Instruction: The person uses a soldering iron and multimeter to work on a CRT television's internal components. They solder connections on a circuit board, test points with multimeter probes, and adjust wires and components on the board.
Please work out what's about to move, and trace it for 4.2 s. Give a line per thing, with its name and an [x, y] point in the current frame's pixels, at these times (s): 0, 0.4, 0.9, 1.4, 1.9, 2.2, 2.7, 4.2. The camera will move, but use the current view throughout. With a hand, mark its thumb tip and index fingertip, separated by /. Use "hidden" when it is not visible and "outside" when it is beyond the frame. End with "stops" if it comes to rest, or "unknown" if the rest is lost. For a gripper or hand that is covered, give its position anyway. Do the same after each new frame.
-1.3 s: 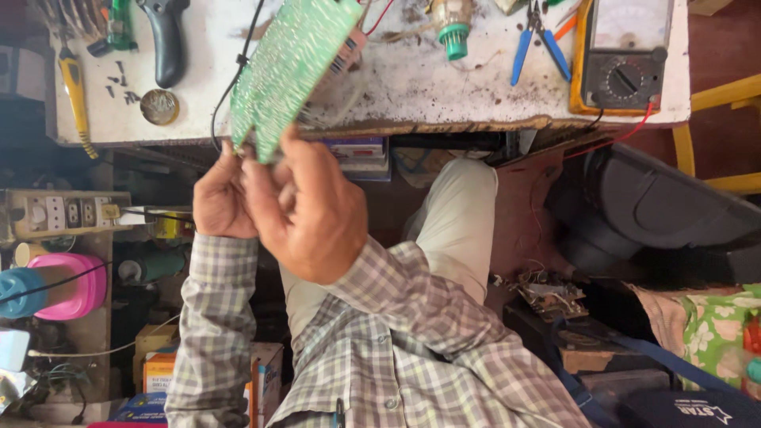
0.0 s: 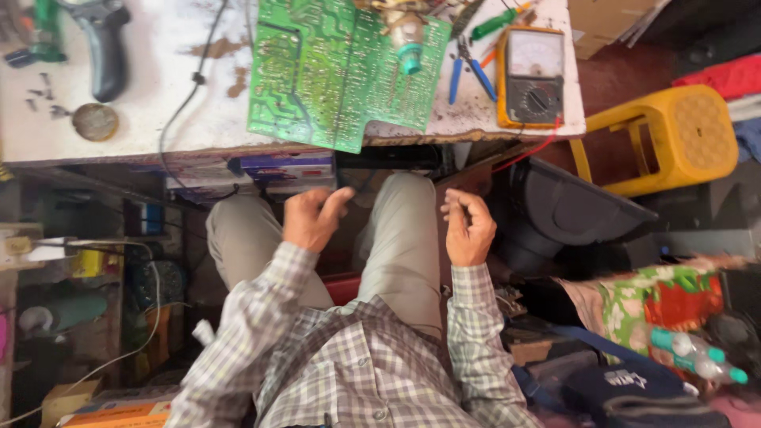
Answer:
green-handled screwdriver with yellow sleeve: [499, 20] [499, 20] [499, 20] outside outside outside [366, 234] [269, 179]
left hand: [346, 191]/[338, 212] [281, 231]/[280, 251] [285, 242]/[285, 263] [290, 240]/[283, 264] [323, 250]/[313, 270] [318, 260]/[310, 280] [360, 235]/[374, 209] [171, 223]/[173, 189]
right hand: [458, 204]/[451, 196] [506, 229]/[495, 229] outside [504, 15]/[503, 12] outside outside [421, 229]/[424, 217] [274, 197]/[263, 174]

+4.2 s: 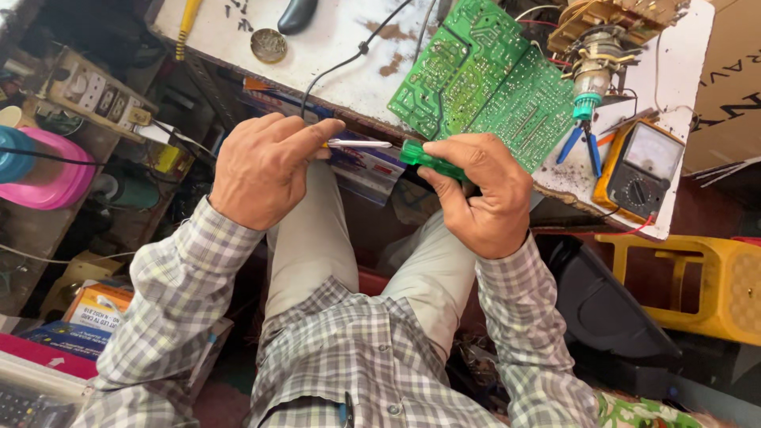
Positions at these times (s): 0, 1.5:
green-handled screwdriver with yellow sleeve: [410, 152] [565, 230]
left hand: [317, 151]/[338, 124] [460, 67]/[483, 42]
right hand: [419, 167]/[430, 144] [590, 259]/[607, 247]

